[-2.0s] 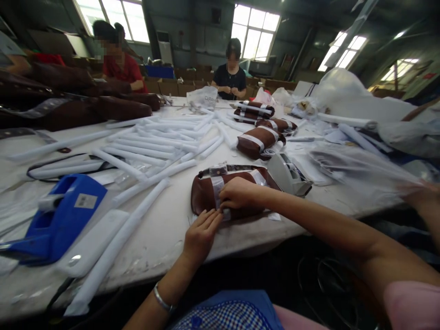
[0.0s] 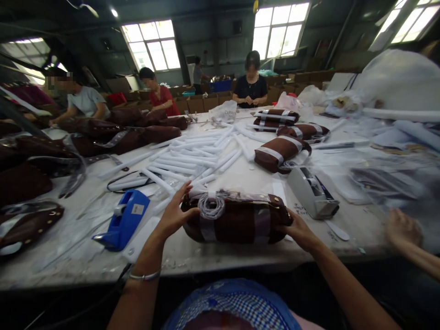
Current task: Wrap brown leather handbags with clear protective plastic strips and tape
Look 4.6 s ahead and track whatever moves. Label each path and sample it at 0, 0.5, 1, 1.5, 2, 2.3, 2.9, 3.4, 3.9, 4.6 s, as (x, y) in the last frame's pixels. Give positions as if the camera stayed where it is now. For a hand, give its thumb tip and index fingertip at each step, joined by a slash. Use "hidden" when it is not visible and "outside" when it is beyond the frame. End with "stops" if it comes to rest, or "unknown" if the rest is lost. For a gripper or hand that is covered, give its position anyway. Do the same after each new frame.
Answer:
brown leather handbag with plastic strips: (236, 218) (235, 215) (232, 221) (230, 216) (229, 216) (229, 219) (229, 218) (227, 218) (227, 221) (220, 214)
left hand: (200, 206)/(191, 182) (200, 194)/(200, 178) (200, 197)/(196, 189) (215, 217)/(212, 201) (219, 222)/(213, 206) (216, 218)/(214, 207) (230, 218)/(231, 205) (237, 223)/(239, 207) (190, 215)/(181, 210) (170, 200)/(174, 195)
right hand: (273, 225)/(270, 205) (271, 225)/(268, 206) (267, 210)/(266, 199) (217, 226)/(213, 200) (215, 231)/(214, 206) (214, 231)/(214, 208) (233, 223)/(231, 202) (245, 212)/(243, 194) (262, 202)/(258, 197) (263, 199)/(257, 192)

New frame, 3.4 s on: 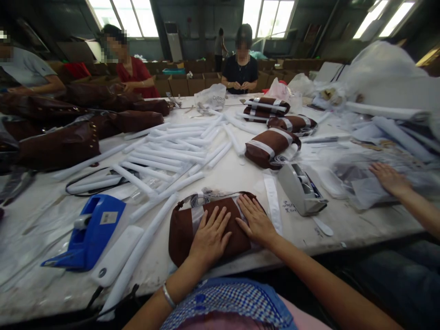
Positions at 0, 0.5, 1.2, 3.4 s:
left hand: (228, 233)/(230, 215) (173, 227)/(164, 219) (147, 216)/(153, 205) (125, 172)/(124, 169)
right hand: (236, 220)/(235, 200) (255, 208)/(250, 200) (258, 209)/(250, 198) unknown

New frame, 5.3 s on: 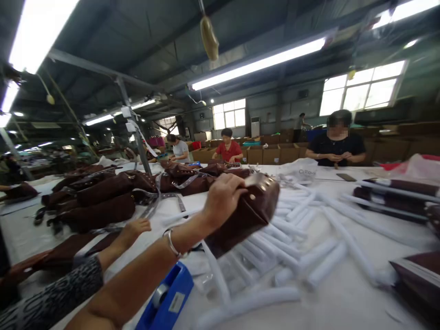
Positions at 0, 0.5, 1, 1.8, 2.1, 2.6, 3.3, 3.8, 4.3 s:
brown leather handbag: (244, 214) hidden hidden outside hidden outside hidden outside outside
left hand: (245, 191)/(245, 190) outside/(336, 316) outside outside outside outside outside outside outside

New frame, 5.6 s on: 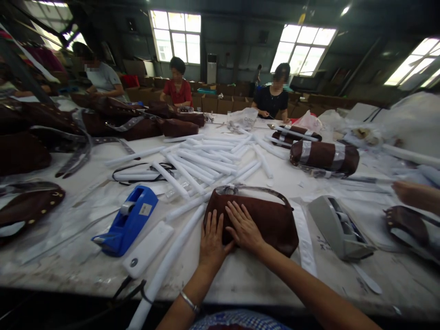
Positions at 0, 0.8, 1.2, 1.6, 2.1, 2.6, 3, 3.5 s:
brown leather handbag: (251, 225) (253, 217) (258, 219) (255, 220) (262, 220) (259, 228) (260, 241) (256, 236)
left hand: (231, 238)/(221, 215) (234, 236)/(226, 214) (270, 220)/(278, 202) (260, 225)/(264, 209) (253, 213)/(253, 198) (262, 248)/(265, 252) (242, 225)/(242, 210) (235, 241)/(238, 224)
right hand: (228, 226)/(225, 207) (261, 217)/(267, 201) (269, 222)/(267, 207) (285, 231)/(297, 219) unknown

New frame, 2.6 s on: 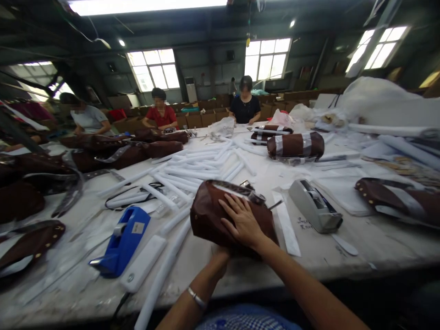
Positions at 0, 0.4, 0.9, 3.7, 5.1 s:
brown leather handbag: (232, 218) (236, 230) (236, 227) (233, 234) (233, 229)
white foam tube: (164, 268) (164, 268) (164, 268) (164, 268) (148, 295)
left hand: (242, 237)/(248, 241) (222, 221)/(221, 208) (222, 238)/(222, 222) (227, 258)/(231, 246) (233, 251)/(231, 230)
right hand: (223, 220)/(219, 202) (230, 238)/(222, 223) (247, 238)/(247, 217) (230, 260)/(217, 259) (175, 253)/(168, 255)

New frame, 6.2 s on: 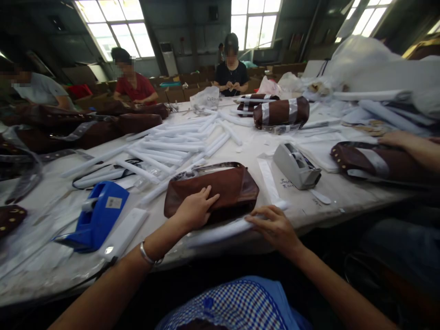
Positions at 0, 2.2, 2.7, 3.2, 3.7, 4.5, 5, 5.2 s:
brown leather handbag: (211, 194) (202, 191) (195, 187) (200, 179) (197, 183) (191, 184) (200, 190) (204, 194)
white foam tube: (230, 229) hidden (221, 184) (216, 184) (219, 182) (217, 177) (227, 190) (227, 204)
clear plastic strip: hidden hidden hidden hidden (265, 169) (247, 226) (239, 225) (239, 225)
left hand: (211, 210)/(219, 195) (217, 209)/(220, 192) (192, 205)/(202, 184) (120, 220)/(128, 203) (194, 203)/(203, 181) (194, 196)/(197, 178) (201, 206)/(212, 190) (206, 210)/(220, 198)
right hand: (254, 224)/(246, 220) (239, 192)/(238, 186) (265, 189)/(263, 182) (185, 196)/(185, 191) (241, 183)/(240, 182) (233, 207)/(233, 191) unknown

